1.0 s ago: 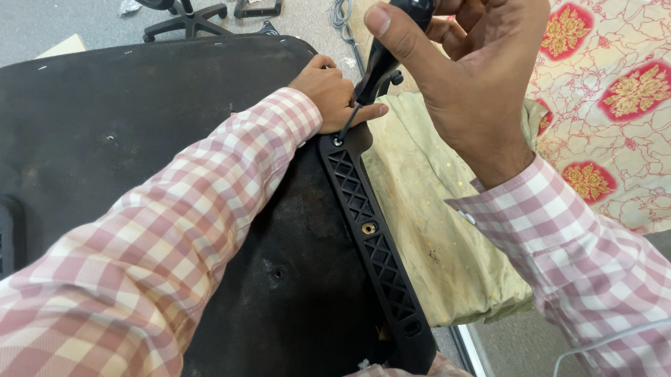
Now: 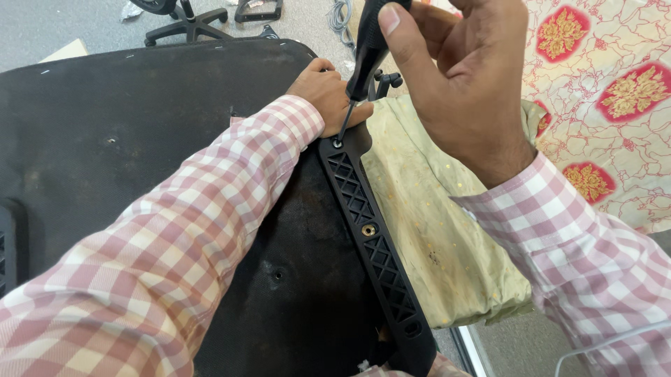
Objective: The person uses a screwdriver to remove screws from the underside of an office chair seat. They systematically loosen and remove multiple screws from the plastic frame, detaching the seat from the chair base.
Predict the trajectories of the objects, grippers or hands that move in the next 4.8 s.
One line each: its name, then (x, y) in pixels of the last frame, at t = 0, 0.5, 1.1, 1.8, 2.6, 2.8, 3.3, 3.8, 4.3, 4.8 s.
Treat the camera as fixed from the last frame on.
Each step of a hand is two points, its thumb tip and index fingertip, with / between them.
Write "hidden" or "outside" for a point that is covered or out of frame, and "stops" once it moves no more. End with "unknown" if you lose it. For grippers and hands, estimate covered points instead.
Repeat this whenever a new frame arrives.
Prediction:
black-handled screwdriver: (366, 61) (366, 60) (366, 65) (367, 73) (374, 72) (365, 60) (364, 58) (368, 60) (368, 64) (374, 69)
left hand: (363, 109)/(351, 119) (360, 112)/(346, 117) (367, 110)/(337, 115) (365, 114)/(337, 121) (366, 110)/(338, 121) (354, 109)/(338, 120) (356, 108)/(340, 120) (350, 109)/(341, 122) (354, 108)/(338, 119) (363, 111)/(336, 117)
right hand: (397, 30)/outside (368, 35)/outside (360, 37)/(396, 15) (377, 27)/(396, 35) (372, 29)/outside (391, 34)/outside (379, 29)/outside (391, 29)/outside (381, 42)/(399, 15) (376, 35)/(405, 7)

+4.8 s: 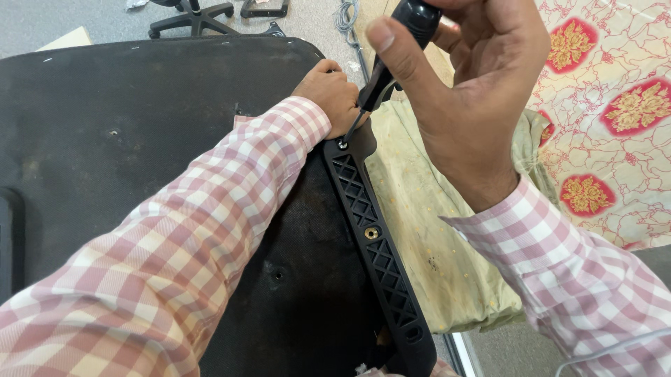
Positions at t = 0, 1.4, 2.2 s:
black-handled screwdriver: (386, 69) (381, 63) (370, 81)
left hand: (368, 111)/(340, 115) (366, 103)/(341, 114) (353, 113)/(342, 111)
right hand: (389, 34)/(421, 6) (384, 20)/(412, 5) (347, 40)/(392, 26)

